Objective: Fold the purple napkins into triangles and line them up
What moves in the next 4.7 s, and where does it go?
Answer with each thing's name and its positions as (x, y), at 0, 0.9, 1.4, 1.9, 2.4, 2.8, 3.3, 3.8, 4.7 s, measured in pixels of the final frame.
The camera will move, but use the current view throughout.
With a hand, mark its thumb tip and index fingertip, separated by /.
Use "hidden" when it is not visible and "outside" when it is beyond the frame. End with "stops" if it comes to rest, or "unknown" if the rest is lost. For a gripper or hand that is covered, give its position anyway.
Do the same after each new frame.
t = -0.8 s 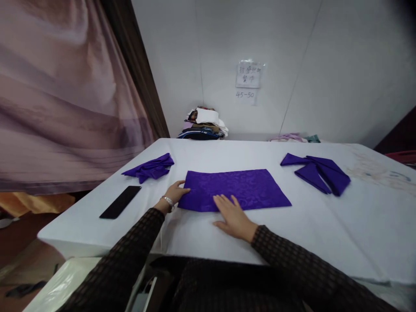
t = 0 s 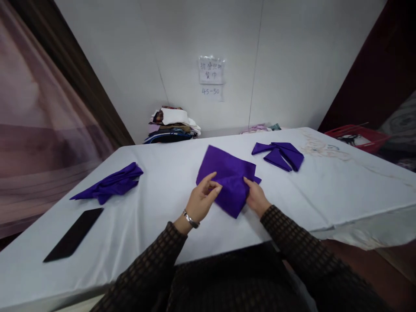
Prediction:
purple napkin: (229, 178) (231, 189) stops
left hand: (219, 188)/(216, 173) (205, 185)/(204, 180) (203, 185)/(202, 181) (204, 185)/(203, 182) (204, 185)/(204, 182) (205, 184)/(204, 181) (203, 186)/(201, 181) (203, 186)/(201, 187) (224, 221)/(227, 218)
right hand: (242, 180)/(238, 178) (249, 181)/(247, 179) (256, 182)/(255, 181) (257, 180)/(260, 177) (262, 180)/(259, 176) (262, 180)/(258, 176) (260, 181)/(259, 180) (261, 182)/(260, 183) (235, 164)/(231, 159)

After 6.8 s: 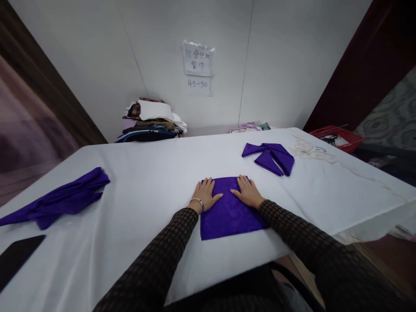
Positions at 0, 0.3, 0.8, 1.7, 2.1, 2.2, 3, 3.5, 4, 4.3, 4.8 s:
left hand: (222, 194)/(216, 182) (222, 194)/(215, 182) (222, 194)/(215, 181) (222, 193)/(215, 181) (215, 178)/(212, 177) (213, 177)/(211, 178) (208, 177)/(203, 181) (228, 184)/(226, 175) (230, 189)/(225, 179) (237, 191)/(232, 179) unknown
right hand: (231, 190)/(236, 178) (232, 189)/(237, 178) (226, 186)/(232, 175) (233, 186)/(237, 176) (232, 186)/(237, 176) (232, 187)/(237, 176) (232, 187)/(236, 177) (232, 187)/(236, 177) (232, 187)/(236, 177) (233, 186)/(236, 177) (239, 194)/(242, 182)

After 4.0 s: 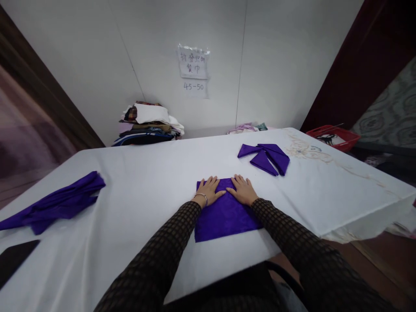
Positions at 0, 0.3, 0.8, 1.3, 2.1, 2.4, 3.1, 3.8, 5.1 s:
right hand: (227, 188)/(231, 178) (228, 187)/(231, 178) (234, 195)/(238, 183) (248, 227)/(248, 207) (242, 178)/(243, 171) (240, 178)/(240, 171) (225, 187)/(229, 178) (224, 188)/(228, 178) (238, 189)/(240, 179)

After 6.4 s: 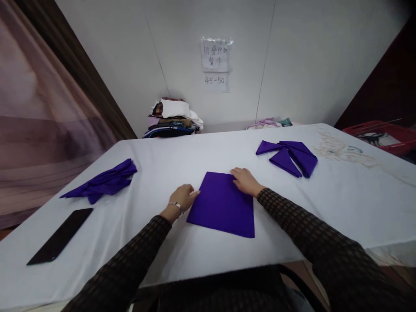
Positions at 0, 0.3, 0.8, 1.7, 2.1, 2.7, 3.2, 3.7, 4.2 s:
purple napkin: (223, 202) (225, 204) (225, 203) (224, 202) (225, 201) (223, 203) (225, 200) (222, 202) (216, 211)
left hand: (200, 191)/(197, 191) (215, 180)/(216, 172) (216, 180)/(216, 172) (193, 207)/(193, 199) (191, 211)/(192, 204) (197, 219)/(199, 213) (222, 222)/(226, 221) (214, 220)/(220, 217) (203, 240)/(205, 218)
right hand: (233, 181)/(228, 173) (214, 188)/(214, 174) (233, 188)/(235, 175) (247, 221)/(238, 209) (227, 233)/(220, 220) (237, 226)/(227, 217) (260, 219)/(247, 214) (248, 223)/(236, 207) (232, 212)/(227, 213)

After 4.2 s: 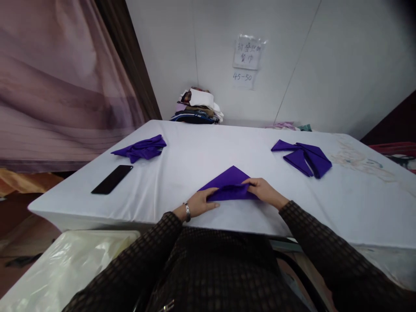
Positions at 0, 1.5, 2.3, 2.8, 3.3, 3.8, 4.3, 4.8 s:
left hand: (217, 204)/(220, 189) (205, 183)/(204, 179) (203, 183)/(203, 179) (200, 184)/(200, 177) (198, 187)/(199, 178) (197, 186)/(201, 180) (237, 180)/(237, 173) (234, 185)/(238, 173)
right hand: (245, 187)/(240, 188) (242, 175)/(243, 176) (242, 174)/(245, 174) (243, 174)/(245, 175) (243, 175)/(246, 175) (242, 174)/(244, 174) (242, 174)/(244, 174) (227, 177)/(229, 168)

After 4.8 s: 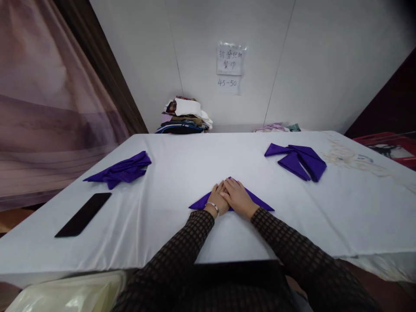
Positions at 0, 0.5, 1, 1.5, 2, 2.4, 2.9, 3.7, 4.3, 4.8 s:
right hand: (222, 193)/(223, 182) (226, 195)/(228, 184) (227, 220)/(231, 197) (284, 210)/(284, 198) (271, 208)/(269, 207) (270, 204)/(270, 208) (272, 207)/(272, 208) (275, 207)/(274, 209) (230, 227)/(232, 202) (271, 219)/(270, 203)

